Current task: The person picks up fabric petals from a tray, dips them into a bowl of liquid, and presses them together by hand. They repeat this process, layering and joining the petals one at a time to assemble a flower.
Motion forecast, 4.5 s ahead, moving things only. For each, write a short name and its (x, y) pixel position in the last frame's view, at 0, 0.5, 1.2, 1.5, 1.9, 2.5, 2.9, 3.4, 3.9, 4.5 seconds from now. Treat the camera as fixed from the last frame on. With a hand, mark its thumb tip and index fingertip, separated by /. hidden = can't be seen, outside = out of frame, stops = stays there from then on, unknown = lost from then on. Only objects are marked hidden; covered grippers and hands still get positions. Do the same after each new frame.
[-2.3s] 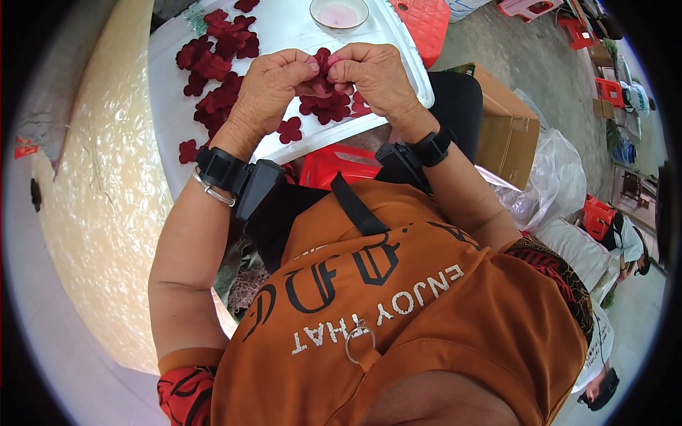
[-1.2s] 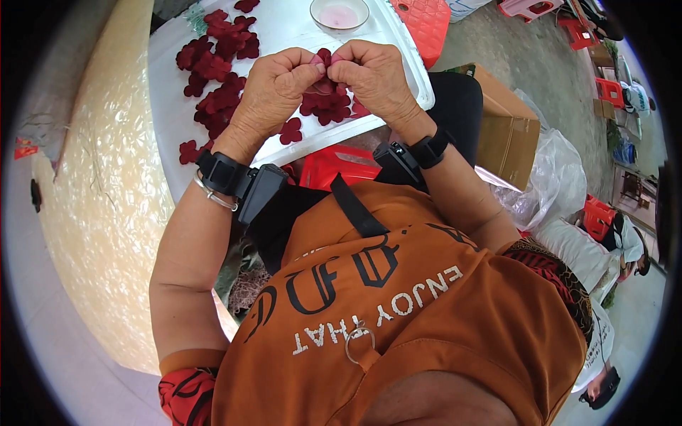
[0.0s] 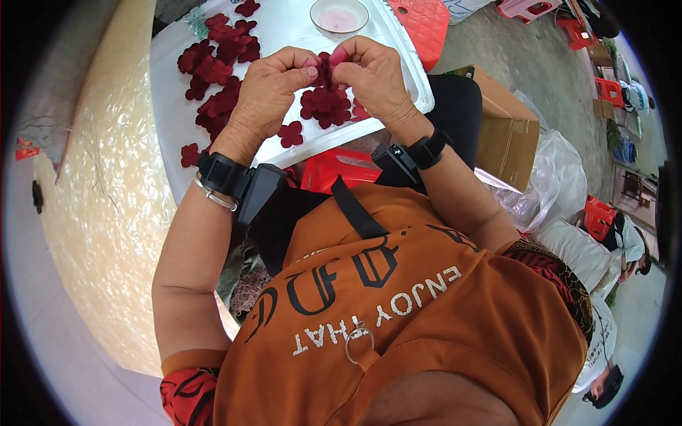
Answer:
stack of dark red fabric petals: (325, 68) (320, 69) (321, 66) (338, 64) (335, 69) (330, 73) stops
left hand: (314, 67)/(321, 65) (311, 69)/(317, 65) (295, 54)/(303, 56) (264, 48)/(271, 46) (317, 72)/(320, 68) (320, 77)/(323, 73) (323, 77)/(320, 72) (330, 79)/(322, 73) (324, 78)/(321, 71) (325, 82)/(325, 77)
right hand: (335, 65)/(331, 63) (328, 70)/(329, 64) (338, 61)/(337, 53) (361, 49)/(358, 41) (347, 54)/(344, 51) (342, 76)/(335, 63) (336, 81)/(337, 76) (332, 69)/(330, 68) (334, 65)/(329, 70) (335, 65)/(332, 75)

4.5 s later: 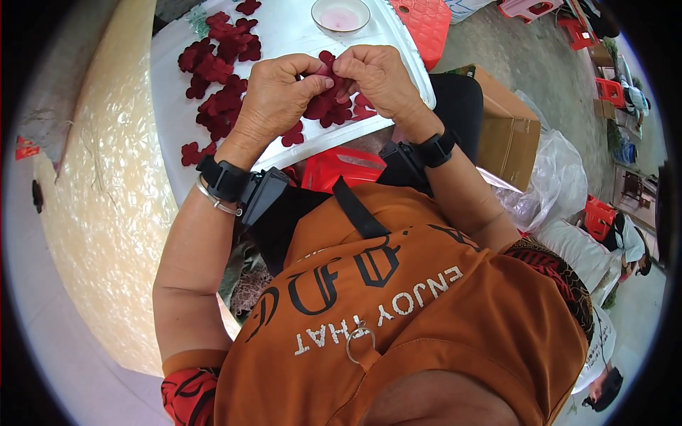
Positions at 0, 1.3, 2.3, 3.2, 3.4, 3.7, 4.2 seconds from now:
red four-lobed fabric petal: hidden hidden hidden (359, 51) (362, 53) (362, 69) (362, 69)
left hand: (327, 81)/(327, 76) (325, 75)/(328, 72) (321, 72)/(326, 70) (318, 70)/(316, 67) (322, 74)/(316, 70) (321, 76)/(316, 71) (325, 82)/(317, 74)
right hand: (337, 64)/(334, 74) (337, 56)/(330, 67) (333, 68)/(328, 69) (374, 51)/(367, 51) (378, 52)/(372, 53) (375, 58)/(375, 53) (378, 58)/(379, 54)

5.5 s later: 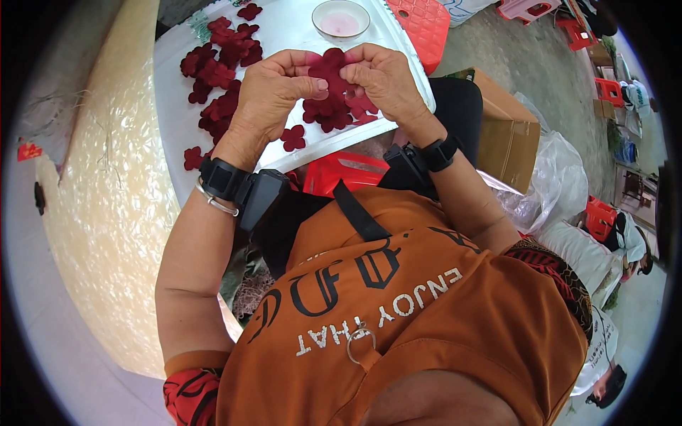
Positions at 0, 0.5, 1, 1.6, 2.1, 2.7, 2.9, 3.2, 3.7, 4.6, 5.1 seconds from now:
stack of dark red fabric petals: (331, 71) (326, 74) (324, 74) (324, 72) (323, 74) (326, 71) (326, 69) (328, 69) (320, 71) stops
left hand: (321, 77)/(319, 59) (318, 78)/(320, 63) (316, 77)/(322, 64) (315, 80)/(322, 71) (308, 78)/(315, 65) (314, 80)/(309, 78) (324, 78)/(323, 83) (315, 65)/(320, 70) (312, 70)/(317, 70) (309, 75)/(314, 57) (308, 74)/(310, 56)
right hand: (342, 70)/(339, 64) (334, 81)/(336, 66) (330, 91)/(328, 74) (323, 84)/(326, 76) (326, 75)/(324, 77) (331, 63)/(326, 67) (333, 63)/(329, 65) (340, 60)/(333, 63) (367, 56)/(362, 58) (325, 83)/(325, 68) (327, 74)/(322, 65)

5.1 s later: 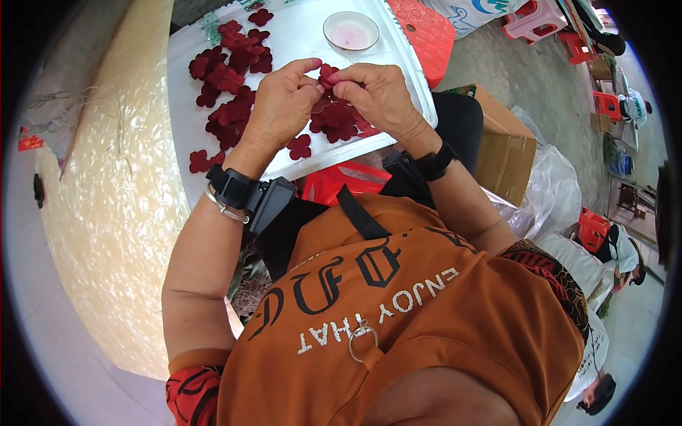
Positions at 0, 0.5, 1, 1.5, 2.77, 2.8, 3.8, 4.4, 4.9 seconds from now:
stack of dark red fabric petals: (329, 80) (327, 81) (330, 85) (336, 86) (359, 75) (357, 76) (343, 82) (339, 81) (335, 82)
left hand: (319, 86)/(321, 67) (313, 85)/(314, 72) (319, 85)/(322, 73) (318, 83)/(319, 71) (343, 94)/(337, 86) (341, 92)/(335, 84) (343, 97)/(337, 94) (334, 91)/(333, 92) (334, 91)/(332, 88)
right hand: (338, 87)/(333, 78) (333, 91)/(329, 87) (332, 81)/(331, 90) (338, 76)/(331, 88) (378, 69)/(372, 65) (376, 71)/(369, 66) (347, 67)/(344, 69) (344, 78)/(342, 72) (342, 81)/(341, 68)

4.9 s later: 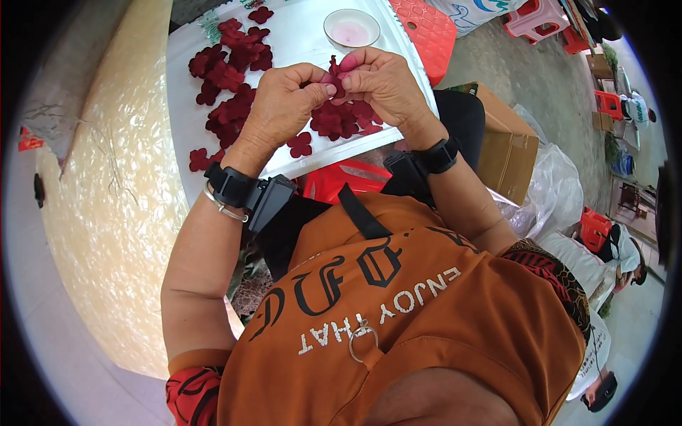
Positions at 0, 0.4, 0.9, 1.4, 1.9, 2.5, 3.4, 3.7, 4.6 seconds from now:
stack of dark red fabric petals: (336, 78) (337, 77) (358, 71) (368, 74) (377, 79) (385, 81) stops
small clump of dark red fabric petals: hidden hidden hidden hidden hidden (263, 111) (251, 108) (259, 102) (298, 75)
left hand: (335, 88)/(333, 85) (336, 90)/(334, 87) (322, 81)/(318, 84) (329, 92)/(324, 91) (329, 101)/(330, 87) (207, 39)/(213, 34) (239, 41)/(241, 39) (262, 50)/(265, 49) (305, 73)/(309, 78)
right hand: (343, 78)/(341, 65) (344, 77)/(342, 67) (363, 72)/(352, 65) (377, 74)/(371, 67) (383, 78)/(384, 68) (304, 148)/(293, 146) (264, 122)/(263, 111) (278, 117)/(278, 116) (315, 74)/(317, 75)

